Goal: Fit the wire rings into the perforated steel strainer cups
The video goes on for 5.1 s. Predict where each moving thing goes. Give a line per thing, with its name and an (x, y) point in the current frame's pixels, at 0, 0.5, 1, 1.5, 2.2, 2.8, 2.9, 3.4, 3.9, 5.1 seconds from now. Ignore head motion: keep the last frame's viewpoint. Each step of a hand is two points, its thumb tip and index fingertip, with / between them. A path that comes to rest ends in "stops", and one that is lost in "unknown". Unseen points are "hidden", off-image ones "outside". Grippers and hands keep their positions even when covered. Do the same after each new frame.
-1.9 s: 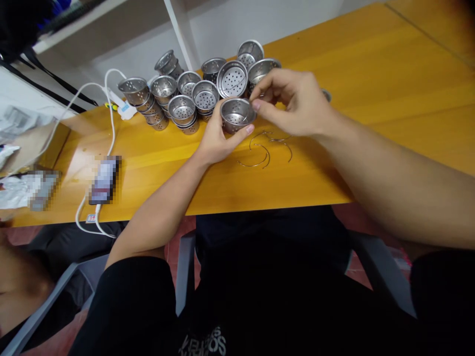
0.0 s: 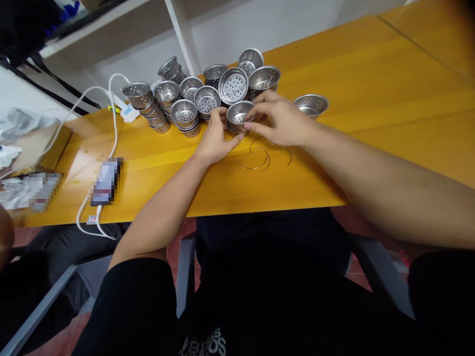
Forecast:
perforated steel strainer cup: (311, 106) (311, 106) (311, 106) (311, 106) (263, 128) (256, 146) (257, 145) (245, 131) (242, 121) (244, 116)
thin wire ring: (275, 142) (275, 142) (275, 142) (275, 142) hidden hidden hidden (270, 139) (269, 103) (256, 96)
left hand: (241, 136)/(230, 111) (237, 133)/(231, 108) (236, 133)/(227, 109) (241, 133)/(226, 142) (261, 153)/(255, 122) (262, 169)/(260, 135) (262, 168)/(258, 134) (259, 151)/(246, 122) (257, 139)/(241, 105) (253, 132)/(239, 99)
right hand: (237, 134)/(243, 124) (237, 132)/(240, 112) (235, 132)/(239, 108) (312, 67)/(309, 57) (265, 126)/(269, 114) (285, 141)/(283, 143) (284, 140)/(282, 144) (275, 143)/(280, 141) (272, 112)/(270, 112) (248, 101)/(256, 103)

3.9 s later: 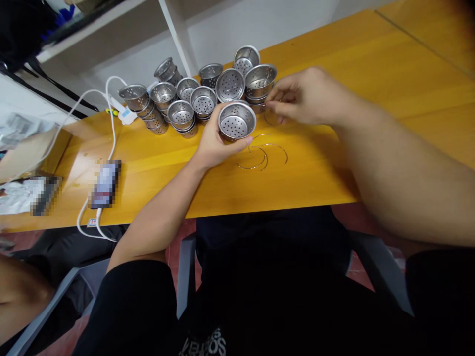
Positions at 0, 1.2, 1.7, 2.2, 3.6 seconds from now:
thin wire ring: (266, 102) (251, 95) (245, 102) (244, 103) (239, 127)
right hand: (269, 111)/(267, 111) (243, 101)/(252, 102) (241, 111)/(249, 112) (243, 112)/(249, 112) (247, 132)/(253, 119)

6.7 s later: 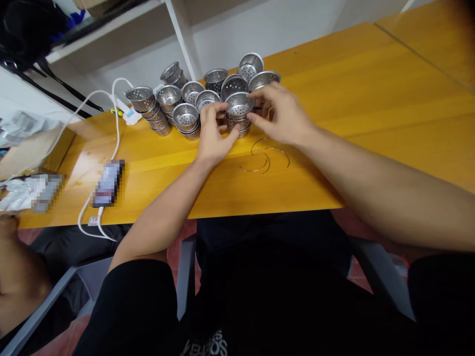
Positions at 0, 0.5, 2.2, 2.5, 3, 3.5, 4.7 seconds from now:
perforated steel strainer cup: (239, 106) (240, 87) stops
stack of steel strainer cups: (177, 79) (177, 79) (136, 84) (135, 84) (129, 125) (151, 147) (198, 135)
perforated steel strainer cup: (171, 72) (171, 72) hidden hidden (115, 113) (132, 136) (189, 120)
left hand: (238, 124)/(227, 108) (242, 120)/(234, 119) (148, 76)/(144, 94) (161, 70)/(152, 91) (136, 111)/(120, 118) (160, 151)/(139, 137) (204, 136)/(197, 127)
right hand: (238, 120)/(244, 106) (261, 86)/(270, 75) (266, 86)/(264, 78) (266, 82)/(267, 86) (265, 82)/(264, 91) (243, 146)/(235, 142) (236, 140)/(230, 119)

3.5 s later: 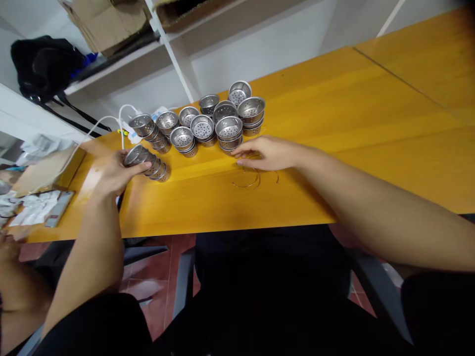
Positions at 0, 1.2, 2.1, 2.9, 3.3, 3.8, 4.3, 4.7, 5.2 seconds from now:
stack of steel strainer cups: (152, 166) (194, 155) (208, 148) (207, 149) (216, 153) (214, 156) (213, 155) (211, 153) (205, 141)
perforated steel strainer cup: (136, 157) (186, 142) (202, 132) (204, 131) (233, 138) (235, 140) (240, 130) (269, 129) (240, 140)
perforated steel strainer cup: hidden hidden hidden hidden hidden hidden (229, 136) (263, 141) (240, 150)
left hand: (160, 170)/(142, 157) (199, 156)/(195, 146) (214, 148)/(210, 136) (218, 158)/(210, 137) (231, 164)/(220, 141) (232, 167)/(220, 149) (231, 171)/(220, 140) (226, 166)/(213, 133) (212, 151)/(206, 124)
right hand: (237, 164)/(230, 159) (231, 157)/(225, 136) (240, 145)/(241, 138) (232, 150)/(227, 140) (223, 155)/(220, 129) (228, 159)/(218, 131) (235, 147)/(240, 118) (253, 149)/(258, 124) (229, 160)/(231, 129)

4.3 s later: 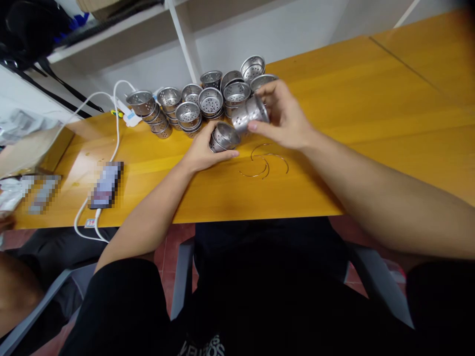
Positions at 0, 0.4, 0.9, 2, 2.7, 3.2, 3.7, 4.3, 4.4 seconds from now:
stack of steel strainer cups: (223, 137) (221, 135) (217, 119) (310, 86) stops
perforated steel strainer cup: (254, 112) (281, 115) (248, 126) (238, 139) (241, 137) (259, 122) (253, 128) stops
perforated steel strainer cup: (240, 119) (273, 129) (248, 137) (237, 151) (229, 143) (219, 136) stops
left hand: (238, 158)/(226, 126) (232, 153)/(219, 118) (220, 135)/(213, 107) (240, 157)/(228, 129) (249, 161)/(235, 135) (233, 151)/(220, 125) (229, 148)/(217, 124) stops
right hand: (249, 129)/(253, 100) (262, 136)/(268, 110) (236, 147)/(239, 114) (292, 110)/(310, 80) (229, 156)/(230, 130) (244, 137)/(246, 101) (238, 141)/(241, 111) (271, 102)/(272, 92) (265, 113)/(266, 103)

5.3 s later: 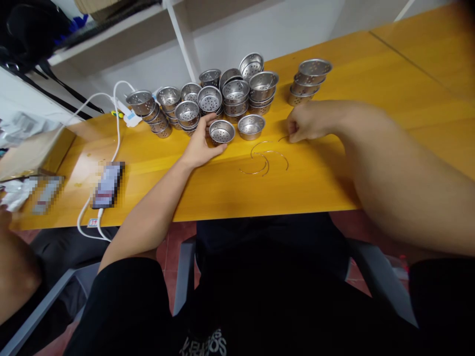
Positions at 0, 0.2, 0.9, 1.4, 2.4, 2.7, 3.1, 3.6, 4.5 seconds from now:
perforated steel strainer cup: (221, 133) (221, 131) (217, 135) (216, 134) (217, 125) (216, 130) (221, 127) (220, 130) (232, 134)
thin wire ring: (284, 136) (283, 138) (284, 123) (268, 111) (261, 106) (260, 105) (250, 110) (246, 113) (239, 127)
left hand: (228, 149)/(216, 116) (227, 147)/(215, 115) (231, 150)/(220, 121) (229, 154)/(215, 121) (224, 145)/(213, 109) (229, 150)/(218, 116) (231, 147)/(218, 111) (235, 147)/(221, 119) (244, 155)/(232, 118)
right hand: (295, 137)/(299, 140) (290, 142)/(300, 139) (290, 126)/(281, 124) (267, 116)/(266, 117) (260, 112)/(262, 112) (261, 111)/(262, 111) (243, 116)/(254, 115) (239, 117)/(254, 117) (226, 127)/(244, 128)

